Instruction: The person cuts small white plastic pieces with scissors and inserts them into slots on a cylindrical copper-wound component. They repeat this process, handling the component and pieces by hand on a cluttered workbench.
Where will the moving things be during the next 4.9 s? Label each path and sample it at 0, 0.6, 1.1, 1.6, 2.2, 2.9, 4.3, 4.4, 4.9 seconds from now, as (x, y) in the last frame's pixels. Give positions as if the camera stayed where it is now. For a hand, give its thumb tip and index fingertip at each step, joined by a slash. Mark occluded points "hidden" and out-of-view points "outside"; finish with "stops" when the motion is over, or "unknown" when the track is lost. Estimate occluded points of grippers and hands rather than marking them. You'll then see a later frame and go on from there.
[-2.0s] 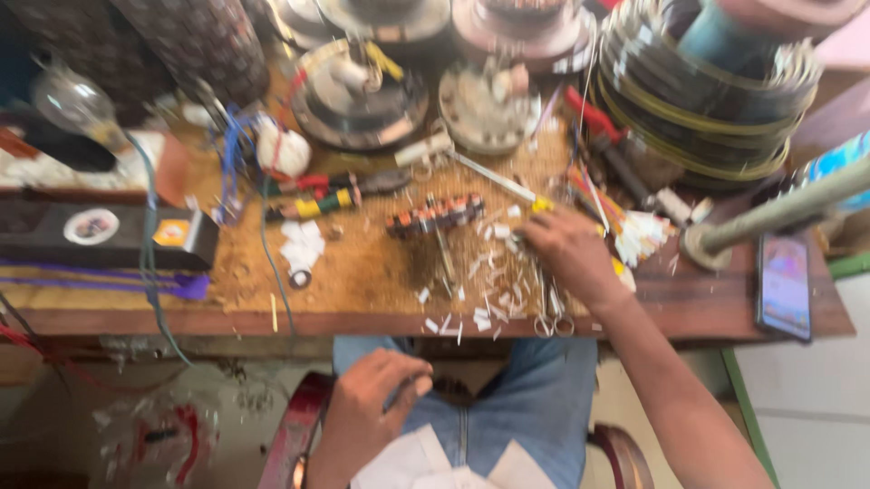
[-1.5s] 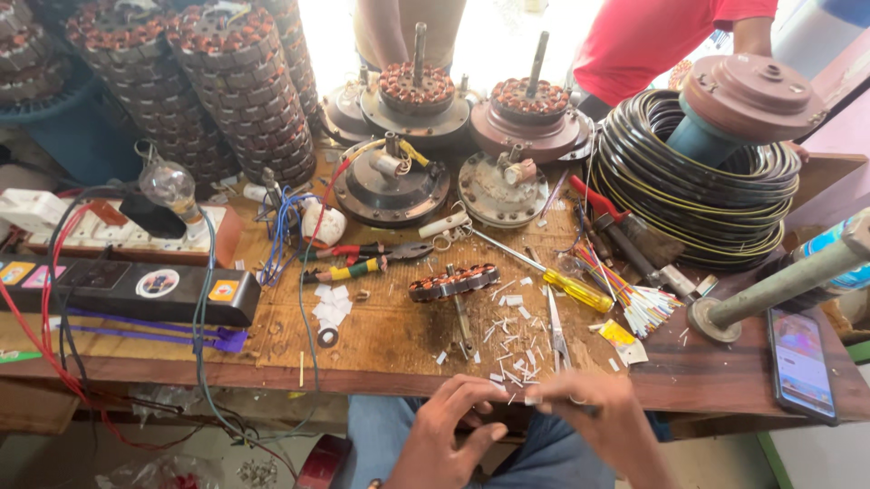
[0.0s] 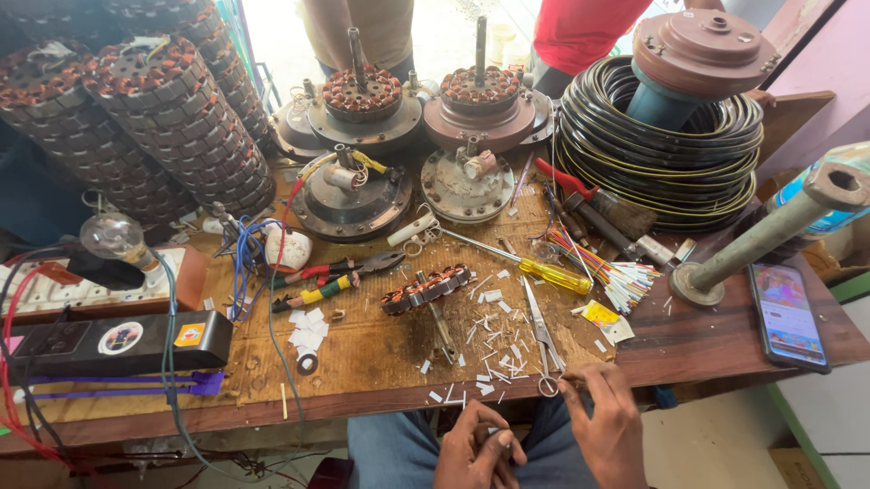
metal scissors: (542, 340) (539, 368) (526, 418) (508, 413) (505, 404) (517, 425) (554, 398) (546, 399) (542, 422)
small white plastic piece: hidden (491, 409) (516, 366) (497, 369) (491, 363) (464, 360) (481, 433) (480, 435) (478, 419)
left hand: (505, 435)/(501, 433) (489, 414)/(491, 409) (508, 358)/(509, 352) (492, 357)/(493, 358) (486, 351)/(488, 354) (456, 349)/(459, 353) (481, 436)/(479, 435) (482, 438)/(479, 436) (488, 440)/(488, 431)
right hand: (561, 384)/(572, 374) (554, 410)/(572, 347) outside/(491, 457) outside/(483, 470) outside/(486, 466) outside/(509, 486) (496, 437)/(495, 425) (492, 443)/(493, 427) (480, 433)/(493, 423)

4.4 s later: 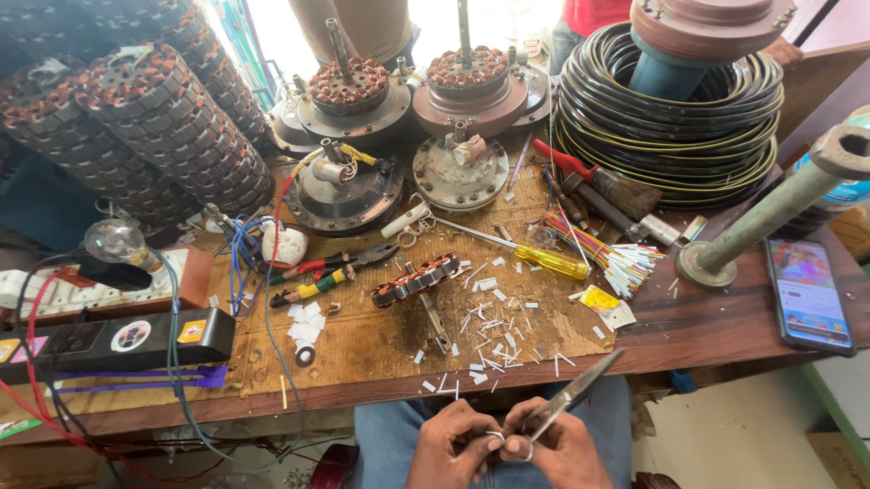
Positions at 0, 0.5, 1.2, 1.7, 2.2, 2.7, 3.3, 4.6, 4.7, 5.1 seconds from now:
metal scissors: (560, 402) (556, 426) (542, 401) (507, 418) (504, 414) (500, 402) (499, 407) (507, 435) stops
small white plastic piece: (495, 436) (491, 421) (486, 396) (497, 360) (488, 359) (484, 358) (477, 358) (487, 379) stops
left hand: (496, 440)/(494, 437) (501, 443)/(501, 434) (479, 389)/(487, 382) (491, 351)/(493, 351) (482, 350)/(484, 349) (478, 349)/(480, 349) (470, 347)/(475, 349) (477, 374)/(480, 370) stops
right hand: (508, 444)/(509, 426) (496, 432)/(510, 421) (510, 469)/(501, 434) outside/(483, 463) outside/(487, 459) outside/(493, 463) outside/(509, 482) outside/(508, 478) outside/(513, 482) outside/(506, 487)

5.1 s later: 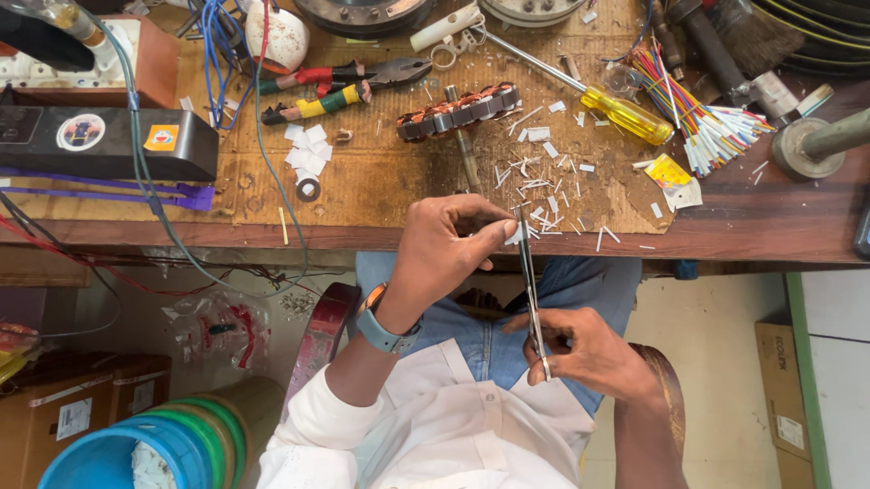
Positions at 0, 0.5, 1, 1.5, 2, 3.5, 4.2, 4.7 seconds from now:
metal scissors: (531, 293) (527, 291) (600, 262) (622, 156) (628, 163) stops
small white plastic piece: (515, 232) (510, 229) (509, 220) (489, 249) (497, 235) (514, 235) (500, 215) (512, 227)
left hand: (509, 224)/(512, 224) (504, 219)/(508, 221) (494, 221)/(495, 215) (482, 246)/(475, 246) (490, 233)/(485, 234) (512, 238)/(511, 235) (493, 223)/(489, 213) (517, 236)/(516, 221)
right hand: (527, 378)/(510, 336) (525, 376)/(515, 349) (589, 340)/(587, 292) (621, 210)/(625, 174) (511, 242)/(507, 222) (527, 254)/(530, 236) (502, 216)/(504, 211) (526, 227)/(530, 207)

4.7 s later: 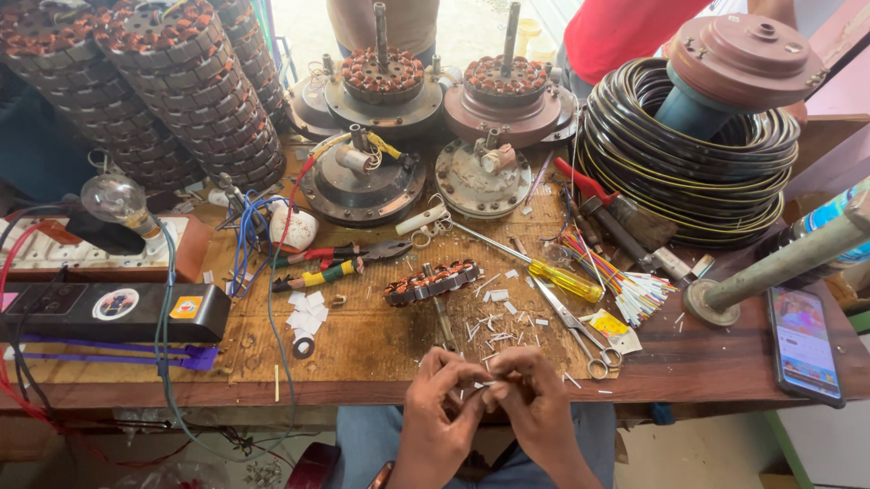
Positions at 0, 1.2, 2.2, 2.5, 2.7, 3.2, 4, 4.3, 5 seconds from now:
small white plastic piece: (483, 384) (501, 410) (483, 399) (481, 400) (479, 402) (510, 455) (525, 417) (535, 370) (498, 335)
left hand: (488, 393)/(486, 379) (494, 409)/(493, 408) (477, 401)/(473, 396) (472, 404)/(467, 394) (472, 410)/(466, 397) (497, 472)/(489, 447) (439, 394)/(436, 370) (364, 329)/(357, 330) (343, 340)/(352, 346)
right hand: (496, 384)/(497, 364) (505, 428)/(509, 412) (487, 394)/(489, 386) (485, 405)/(488, 391) (482, 408)/(484, 396) (526, 441)/(526, 433) (538, 414)/(533, 410) (548, 364)/(548, 364) (505, 332)/(511, 331)

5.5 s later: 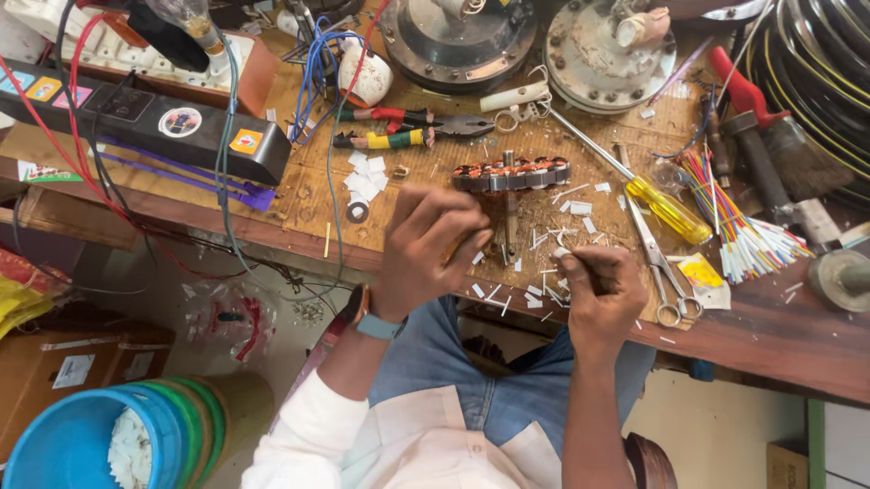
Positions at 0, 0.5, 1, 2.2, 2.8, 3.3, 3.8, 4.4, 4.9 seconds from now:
small white plastic piece: (560, 253) (553, 248) (521, 218) (522, 209) (515, 203) (511, 217) (538, 211) (536, 179) (536, 187)
copper-wound stator with shaft: (511, 175) (521, 177) (508, 186) (508, 183) (506, 179) (506, 185) (507, 188) (508, 193) (516, 197)
left hand: (485, 231)/(478, 221) (534, 195)/(518, 106) (505, 202)/(520, 121) (515, 197)/(519, 141) (511, 185)/(513, 137) (505, 189)/(518, 144) (510, 199)/(516, 149) (521, 203)/(523, 155) (521, 207)/(534, 160)
right hand: (570, 256)/(580, 252) (563, 250)/(569, 242) (528, 214)/(532, 215) (522, 209)/(531, 201) (513, 203)/(525, 196) (510, 213)/(523, 212) (535, 211)/(544, 204) (540, 185)/(542, 179) (547, 195)/(549, 179)

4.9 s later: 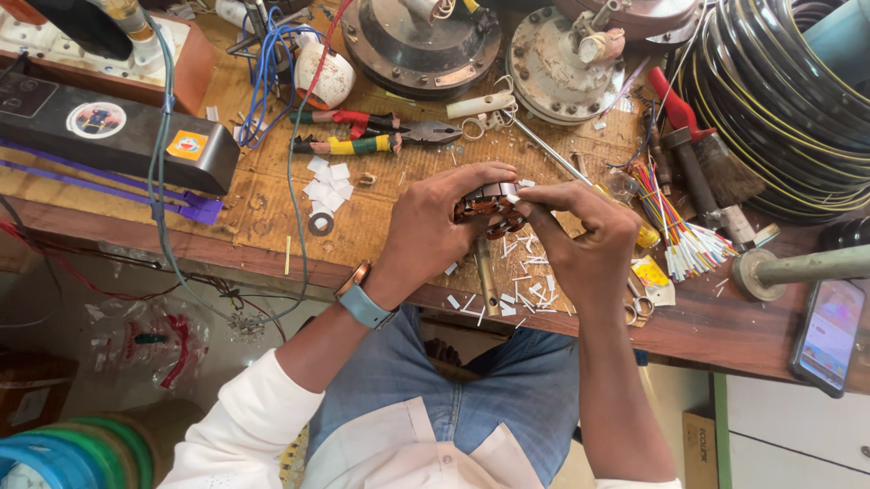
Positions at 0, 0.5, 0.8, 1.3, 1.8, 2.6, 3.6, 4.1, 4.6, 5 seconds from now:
small white plastic piece: (513, 198) (506, 210) (503, 219) (499, 220) (499, 222) (510, 214) (500, 228) (493, 263) (498, 269) (493, 278)
copper-wound stator with shaft: (488, 206) (492, 212) (487, 219) (483, 213) (485, 214) (497, 209) (495, 221) (484, 251) (491, 256) (485, 266)
left hand: (496, 218)/(510, 171) (497, 222)/(515, 181) (490, 222)/(506, 191) (485, 229)/(502, 198) (489, 228)/(506, 194) (502, 219)/(520, 180) (487, 240)/(516, 199) (493, 272)/(478, 224) (501, 275)/(481, 229) (498, 280)/(472, 245)
right hand: (522, 205)/(525, 190) (521, 216)/(519, 204) (516, 224)/(518, 213) (517, 225)/(516, 216) (515, 228)/(517, 220) (524, 221)/(520, 210) (499, 240)/(528, 196) (490, 263)/(505, 225) (495, 270)/(511, 231) (493, 272)/(507, 242)

